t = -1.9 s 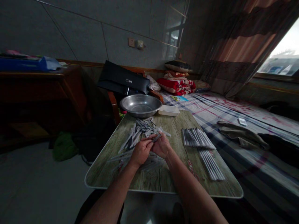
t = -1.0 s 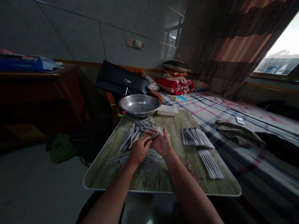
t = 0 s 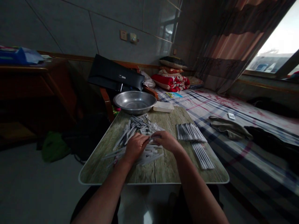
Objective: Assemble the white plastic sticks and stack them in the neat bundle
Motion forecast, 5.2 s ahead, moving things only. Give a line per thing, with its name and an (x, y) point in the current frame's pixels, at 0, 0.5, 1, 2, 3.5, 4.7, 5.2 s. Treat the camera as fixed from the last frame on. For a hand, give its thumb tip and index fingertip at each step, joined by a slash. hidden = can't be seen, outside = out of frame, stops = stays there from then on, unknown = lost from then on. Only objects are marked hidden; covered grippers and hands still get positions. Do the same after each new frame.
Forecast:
white plastic pen stick: (150, 138) (185, 150) (195, 153) hidden hidden hidden hidden
white plastic pen stick: hidden hidden hidden hidden (133, 135) (136, 138) (129, 130)
thin dark pen refill: hidden hidden hidden hidden hidden (150, 131) (156, 124)
left hand: (150, 141)/(151, 138) (146, 136)/(147, 132) (145, 136)/(147, 134) (131, 130)/(132, 127) (137, 137)/(139, 134) (136, 145)/(140, 146) (133, 131)/(133, 130)
right hand: (154, 140)/(151, 140) (193, 157)/(192, 159) (198, 161)/(197, 161) (142, 142)/(141, 143) (147, 142)/(145, 141) (151, 133)/(149, 132) (158, 128)/(159, 127)

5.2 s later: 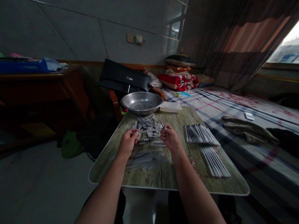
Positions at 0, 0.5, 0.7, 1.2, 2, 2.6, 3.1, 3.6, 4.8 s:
white plastic pen stick: (135, 131) (130, 133) (130, 133) (132, 135) (145, 142) (138, 134) (142, 139) (144, 138) (144, 139)
thin dark pen refill: (162, 125) (158, 130) (157, 131) (157, 132) (153, 136) (149, 137) (148, 139) (152, 136) hidden
left hand: (139, 132)/(139, 131) (133, 130)/(131, 131) (132, 130)/(131, 131) (136, 133)/(134, 133) (150, 145)/(151, 145) (142, 135)/(142, 134) (144, 137)/(144, 136) (144, 141)/(144, 139) (141, 141)/(142, 140)
right hand: (165, 130)/(166, 128) (164, 133)/(164, 131) (163, 134)/(162, 132) (163, 132)/(163, 133) (166, 125)/(156, 127) (152, 135)/(152, 136) (153, 139)/(152, 137) (158, 132)/(161, 130) (156, 135)/(158, 133)

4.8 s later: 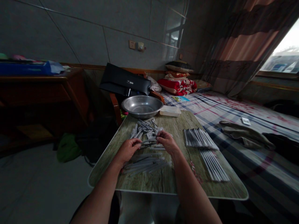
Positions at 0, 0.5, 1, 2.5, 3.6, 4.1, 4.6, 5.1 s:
white plastic pen stick: (145, 142) (146, 142) (145, 142) (146, 141) (134, 133) (137, 131) (137, 132) (139, 133)
left hand: (141, 145)/(143, 143) (141, 144)/(143, 143) (141, 144)/(142, 143) (141, 143)/(143, 142) (141, 135)/(139, 134) (143, 131)/(142, 133) (143, 132)/(142, 133) (145, 133)/(144, 134)
right hand: (156, 139)/(158, 136) (158, 133)/(158, 141) (155, 136)/(156, 139) (155, 135)/(157, 142) (160, 145)/(156, 145) (152, 140)/(152, 140) (154, 136)/(154, 137) (153, 136)/(153, 137)

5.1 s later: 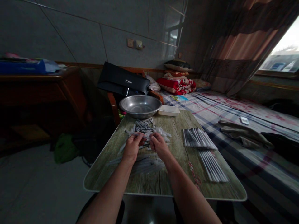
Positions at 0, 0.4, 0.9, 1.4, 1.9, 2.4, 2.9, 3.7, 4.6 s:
white plastic pen stick: (137, 134) (138, 135) (140, 134) (151, 126) (194, 156) (202, 162) hidden hidden hidden
left hand: (143, 134)/(142, 134) (143, 134)/(141, 136) (144, 134)/(143, 135) (143, 133)/(142, 133) (145, 137)/(143, 134) (145, 137)/(142, 135) (137, 133)/(136, 133) (130, 132)/(129, 131) (143, 156)/(145, 156)
right hand: (151, 136)/(151, 138) (150, 136)/(151, 139) (150, 136)/(152, 138) (157, 137)/(157, 138) (201, 171)/(200, 172) (206, 172)/(203, 172) (169, 149)/(167, 150) (151, 144)/(149, 145) (156, 138)/(153, 135)

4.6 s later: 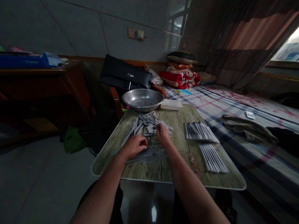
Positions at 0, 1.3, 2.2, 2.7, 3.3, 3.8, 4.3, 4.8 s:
white plastic pen stick: hidden hidden hidden hidden (141, 131) (135, 130) (130, 125) (133, 126)
thin dark pen refill: (155, 127) (161, 122) (162, 125) (161, 125) (151, 126) hidden hidden hidden
left hand: (145, 147)/(147, 147) (146, 132)/(149, 130) (147, 132)/(151, 130) (147, 132)/(150, 131) (144, 132)/(147, 126) (138, 127)/(133, 116) (134, 125)/(131, 119) (137, 127)/(133, 120)
right hand: (158, 130)/(155, 128) (170, 121)/(168, 122) (173, 121)/(171, 123) (171, 121)/(171, 121) (154, 129)/(152, 124) (156, 132)/(153, 131) (165, 129)/(162, 125) (158, 130)/(156, 129)

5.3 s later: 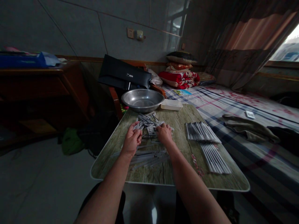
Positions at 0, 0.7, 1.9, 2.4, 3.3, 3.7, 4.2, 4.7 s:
white plastic pen stick: (137, 127) (146, 129) (150, 133) (150, 133) (151, 134) (152, 134) (130, 135) (134, 128)
left hand: (142, 130)/(139, 123) (149, 133)/(150, 129) (148, 137)/(153, 133) (148, 136)/(151, 134) (148, 137)/(152, 134) (149, 137)/(153, 134) (129, 124)/(131, 125) (134, 127)/(133, 127)
right hand: (157, 131)/(156, 130) (156, 127)/(154, 125) (153, 128)/(156, 136) (153, 129)/(155, 135) (153, 131)/(157, 137) (155, 129)/(158, 135) (168, 134)/(166, 135) (165, 137)/(163, 136)

